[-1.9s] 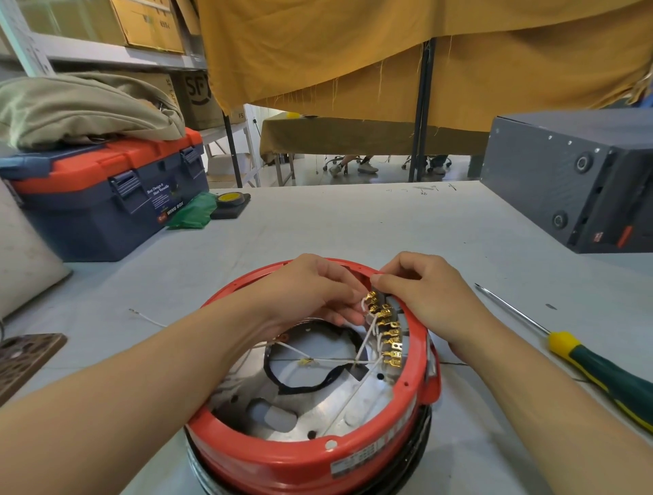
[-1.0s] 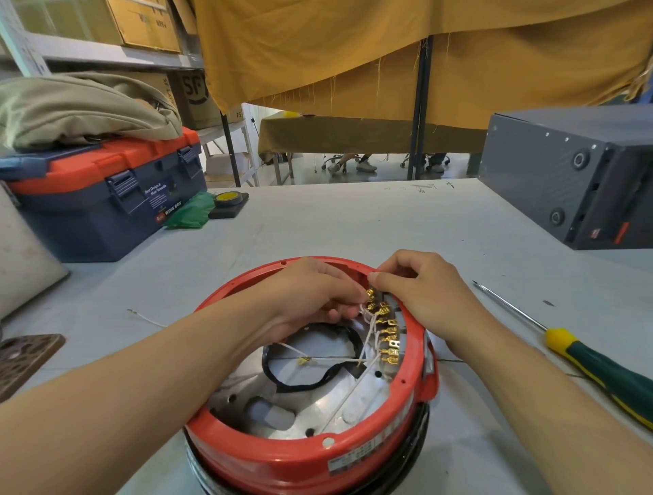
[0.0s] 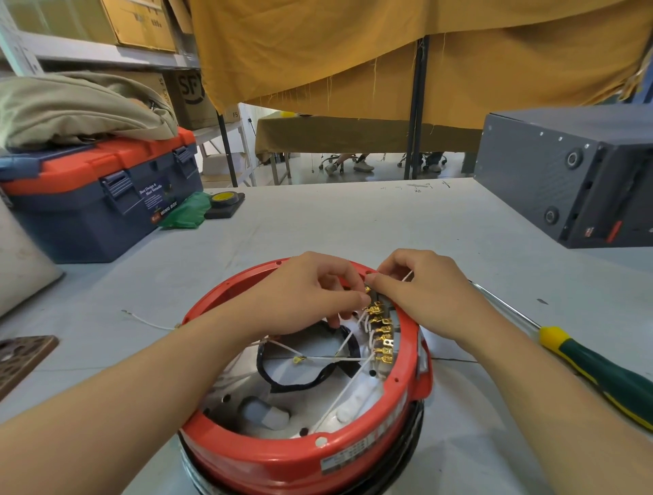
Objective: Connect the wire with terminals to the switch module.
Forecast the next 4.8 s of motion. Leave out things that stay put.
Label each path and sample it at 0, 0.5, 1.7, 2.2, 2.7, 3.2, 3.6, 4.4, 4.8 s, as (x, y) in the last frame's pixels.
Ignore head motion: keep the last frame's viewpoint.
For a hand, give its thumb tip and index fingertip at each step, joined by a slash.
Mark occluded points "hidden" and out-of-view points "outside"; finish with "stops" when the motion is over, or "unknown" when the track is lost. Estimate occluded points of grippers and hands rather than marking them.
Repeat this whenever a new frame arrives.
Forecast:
red round cooker base: (303, 371) (302, 370) (301, 369) (305, 371) (304, 371) (299, 370) (308, 367) (319, 352) (317, 351)
white wire with brass terminals: (362, 315) (364, 321) (363, 316) (366, 316) (367, 315) (356, 298) stops
white wire with brass terminals: (149, 324) (149, 324) (149, 324) (149, 324) (149, 324) (149, 324) (149, 324) (161, 303) (164, 281)
left hand: (370, 296)/(366, 300) (374, 309)/(364, 316) (361, 300)/(369, 309) (360, 298)/(368, 310) (359, 295)/(371, 308) (347, 279)/(355, 279) (184, 282)/(196, 282) (165, 298)/(171, 300) (174, 274)/(189, 277)
right hand: (365, 270)/(371, 276) (366, 271)/(374, 280) (363, 270)/(374, 279) (365, 267)/(392, 295) (373, 261)/(400, 295) (361, 274)/(356, 266) (366, 276)/(347, 273) (375, 273)/(357, 271) (373, 272)/(357, 270)

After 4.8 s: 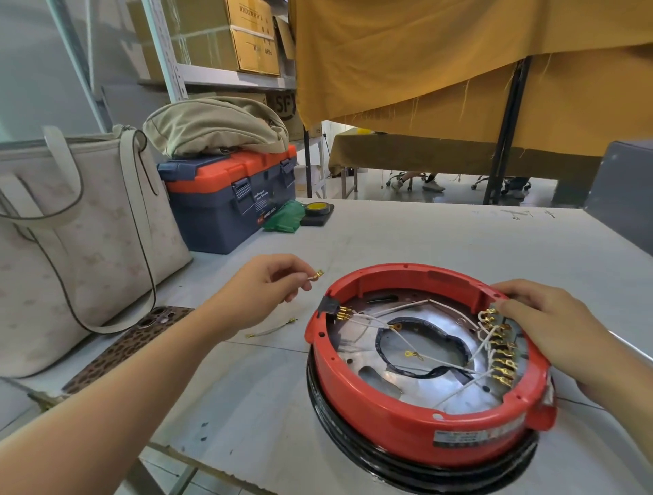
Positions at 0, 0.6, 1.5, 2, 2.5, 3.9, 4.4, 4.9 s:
red round cooker base: (425, 365) (412, 365) (407, 368) (405, 368) (406, 370) (404, 369) (400, 370) (398, 369)
white wire with brass terminals: (308, 278) (407, 289) (528, 333) (533, 341) (532, 344) (540, 343) (515, 334) (508, 327)
left hand: (303, 272)/(317, 277) (388, 288)/(386, 283) (489, 330)/(487, 341) (487, 339)/(488, 347) (484, 341)/(487, 350) (498, 335)/(491, 343) (482, 348)/(490, 346) (476, 331)/(477, 334)

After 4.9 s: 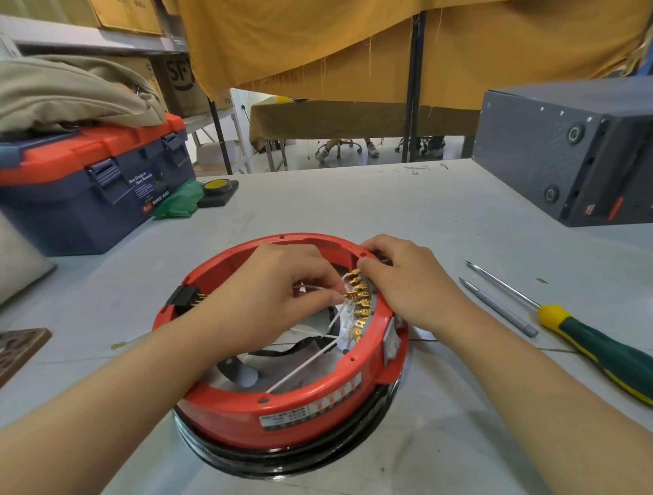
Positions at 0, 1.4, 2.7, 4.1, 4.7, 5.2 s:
white wire with brass terminals: (324, 290) (349, 294) (352, 301) stops
left hand: (343, 293)/(346, 296) (344, 292)/(347, 297) (352, 293)/(356, 302) (347, 294)/(353, 302) (347, 291)/(352, 301) (351, 292)/(359, 299)

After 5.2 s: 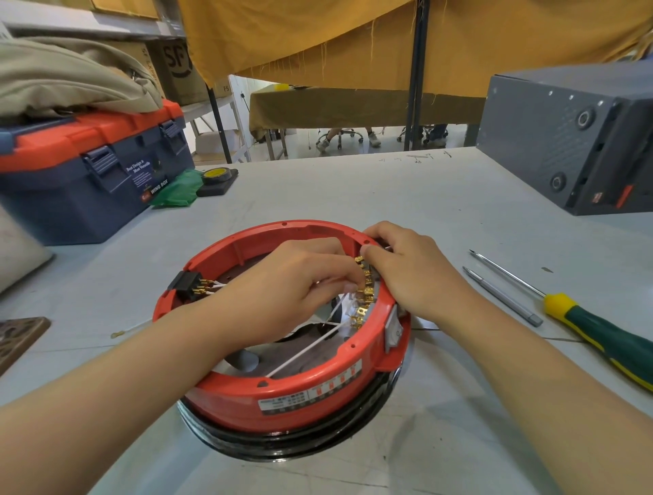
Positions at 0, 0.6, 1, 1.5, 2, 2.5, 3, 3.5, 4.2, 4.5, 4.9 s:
red round cooker base: (285, 333) (285, 333) (285, 333) (291, 332) (302, 320) (307, 317) (303, 317) (302, 318) (289, 326) (288, 328) (284, 329)
white wire with brass terminals: (357, 288) (359, 291) (361, 290) (330, 265) (320, 261) (320, 261) (320, 261) (320, 261) (320, 261) hidden hidden
white wire with brass terminals: (134, 328) (134, 328) (134, 328) (134, 328) (134, 328) (155, 314) (170, 311) (141, 264) (280, 290) (328, 291) (343, 294)
left hand: (354, 280)/(362, 287) (364, 287)/(364, 293) (363, 285)/(366, 291) (317, 257)/(326, 257) (139, 305)/(160, 291) (163, 312)/(176, 310) (173, 302)/(172, 310) (186, 258)/(198, 239) (291, 282)/(300, 290) (335, 283)/(342, 292) (344, 289)/(348, 297)
right hand: (363, 238)/(350, 239) (364, 239)/(351, 242) (365, 238)/(352, 245) (359, 247)/(347, 239) (364, 244)/(350, 238) (366, 244)/(351, 237) (365, 243)/(354, 239) (355, 250)/(362, 242) (349, 240)/(352, 237) stops

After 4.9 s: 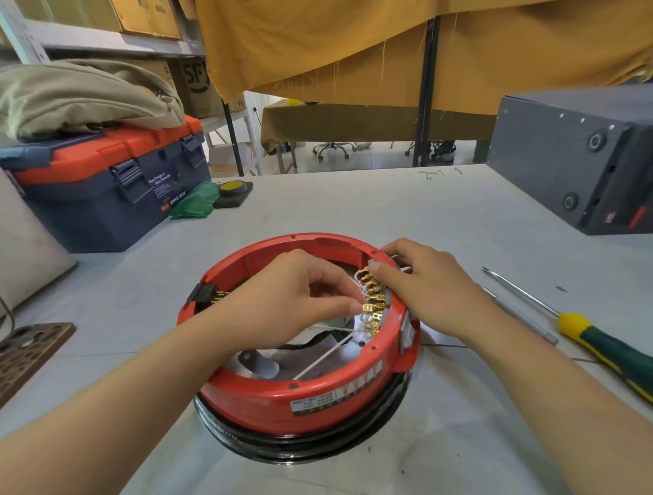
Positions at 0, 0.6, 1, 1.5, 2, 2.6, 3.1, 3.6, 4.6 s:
red round cooker base: (301, 341) (298, 339) (299, 340) (299, 340) (299, 340) (301, 337) (301, 332) (294, 260) (333, 262)
white wire with brass terminals: (362, 308) (364, 313) (366, 315) (369, 315) (371, 316) (349, 284) (338, 300) hidden hidden
left hand: (363, 304)/(367, 312) (363, 305)/(372, 312) (364, 305)/(370, 314) (365, 308)/(367, 315) (372, 308)/(375, 312) (336, 264)/(352, 266) (266, 295)/(267, 274) (246, 253)/(210, 189) (262, 208)/(289, 260)
right hand: (368, 255)/(367, 253) (369, 254)/(367, 252) (369, 254)/(367, 253) (370, 253)/(369, 253) (373, 250)/(370, 252) (368, 256)/(376, 256) (367, 268)/(390, 306) (340, 183)/(363, 142) (310, 291)/(282, 214)

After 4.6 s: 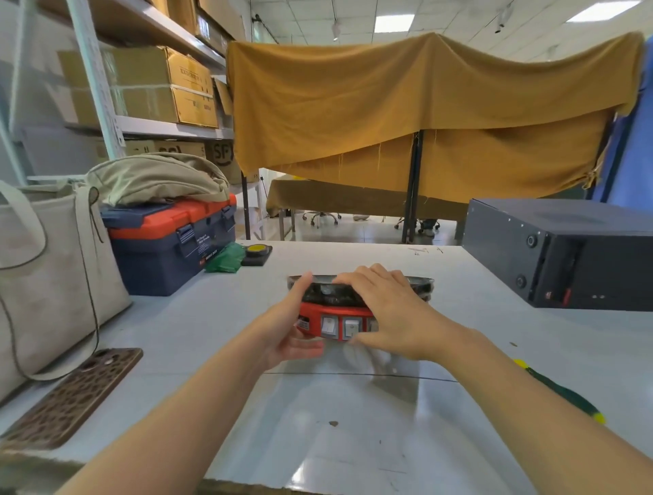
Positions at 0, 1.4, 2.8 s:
red round cooker base: (357, 309) (366, 320) (367, 320)
left hand: (313, 271)/(323, 308) (349, 360)/(339, 308) (350, 347)/(334, 309)
right hand: (342, 327)/(328, 276) (379, 358)/(380, 305) (386, 359)/(390, 314)

